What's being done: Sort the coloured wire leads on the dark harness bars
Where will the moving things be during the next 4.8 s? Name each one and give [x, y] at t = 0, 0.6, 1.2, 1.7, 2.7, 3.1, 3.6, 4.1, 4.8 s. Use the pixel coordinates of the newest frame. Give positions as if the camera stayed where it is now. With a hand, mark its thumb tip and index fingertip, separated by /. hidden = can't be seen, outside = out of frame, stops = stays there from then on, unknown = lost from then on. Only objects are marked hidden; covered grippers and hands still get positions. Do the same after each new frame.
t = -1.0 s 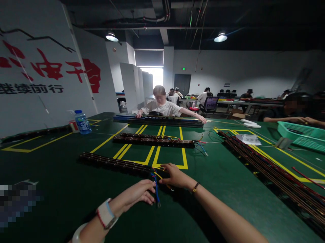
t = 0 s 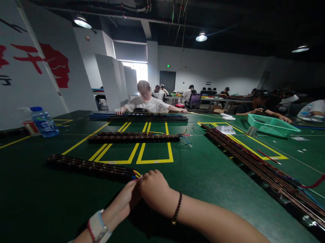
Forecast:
short dark harness bar with coloured leads: [91, 168] [90, 169] [90, 169] [91, 171] [84, 171] [83, 170] [85, 172] [89, 169] [88, 170]
right hand: [142, 189]/[142, 184] [142, 184]/[151, 185] [154, 164]/[159, 164] [144, 183]/[159, 183] [111, 161]/[116, 159] [102, 167]/[108, 165] [152, 166]/[155, 167] [151, 174]/[152, 176] [153, 172]/[153, 171]

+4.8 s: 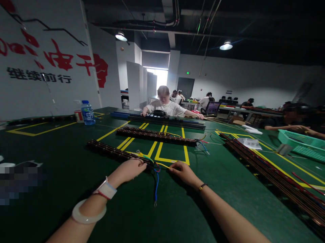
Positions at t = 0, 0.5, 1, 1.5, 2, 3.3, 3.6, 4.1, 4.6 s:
short dark harness bar with coloured leads: [121, 154] [119, 155] [123, 156] [126, 154] [159, 146] [159, 143] stops
left hand: [146, 165]/[141, 171] [135, 157]/[135, 153] [138, 155]/[134, 151] [142, 158]/[139, 147] [145, 160]/[143, 147] [140, 160]/[138, 148] [141, 160]/[139, 149] stops
right hand: [171, 169]/[170, 169] [141, 187]/[134, 172] [164, 170]/[164, 166] [176, 158]/[177, 157] [207, 156]/[207, 152] [208, 148]/[213, 141] [268, 184]/[282, 186] [273, 191]/[286, 194] [277, 193]/[293, 199]

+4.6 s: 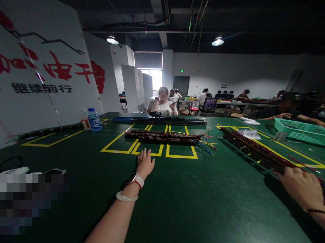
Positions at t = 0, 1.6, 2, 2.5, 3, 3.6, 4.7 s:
long dark harness bar with red, green and blue leads: [267, 161] [142, 162] [142, 164] [141, 163] [137, 163] stops
left hand: [154, 159]/[150, 150] [175, 172]/[176, 163] [179, 173]/[183, 167] [209, 183]/[207, 187] [198, 175]/[201, 177] [199, 177]/[202, 180] [198, 177]/[203, 178]
right hand: [276, 173]/[289, 177] [164, 158]/[160, 153] [209, 175]/[213, 167] [209, 177]/[213, 179] [198, 180]/[197, 183] [207, 182]/[210, 188] [209, 185]/[201, 183]

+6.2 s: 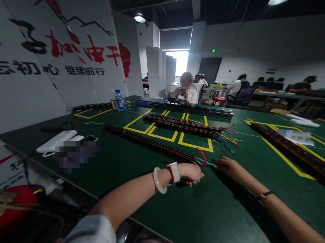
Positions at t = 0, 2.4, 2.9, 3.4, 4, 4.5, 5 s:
right hand: [215, 166]/[213, 165] [216, 168]/[213, 165] [216, 168]/[213, 165] [216, 166]/[213, 164] [220, 165]/[210, 164] [238, 188]/[217, 162] [217, 178]/[221, 177]

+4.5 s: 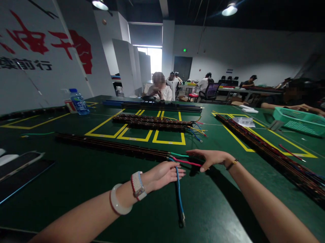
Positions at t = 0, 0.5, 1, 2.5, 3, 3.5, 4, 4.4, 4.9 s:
long dark harness bar with red, green and blue leads: [113, 146] [113, 145] [113, 143] [113, 140] [113, 140] [108, 142] [105, 141] [104, 141] [102, 142]
left hand: [181, 165]/[183, 166] [184, 160]/[187, 161] [179, 161]/[181, 163] [173, 150]/[178, 163] [176, 156]/[178, 162] [176, 156]/[179, 161] [177, 163]/[178, 163] [179, 158]/[178, 166] [177, 161]/[179, 164]
right hand: [202, 174]/[187, 154] [187, 169]/[190, 168] [186, 170]/[186, 171] [183, 146]/[182, 144] [182, 148]/[182, 145] [188, 178]/[181, 165] [182, 154]/[179, 155] [156, 141]/[161, 144] [178, 166]/[184, 167]

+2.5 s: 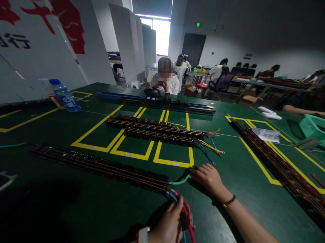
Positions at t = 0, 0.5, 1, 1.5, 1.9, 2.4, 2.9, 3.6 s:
long dark harness bar with red, green and blue leads: [101, 169] [100, 171] [89, 185] [85, 183] [84, 183] [80, 186] [82, 186] [77, 193]
left hand: [181, 196]/[186, 205] [184, 198]/[186, 207] [185, 199]/[188, 208] [185, 209]/[186, 208] [189, 208]/[186, 215] [186, 207]/[188, 212] [184, 214]/[177, 225] [145, 174]/[144, 176]
right hand: [193, 176]/[191, 171] [191, 177]/[190, 171] outside/[192, 222] [195, 209]/[190, 201] [158, 174]/[165, 174] [189, 230]/[195, 220] [207, 211]/[207, 207] outside/[165, 226]

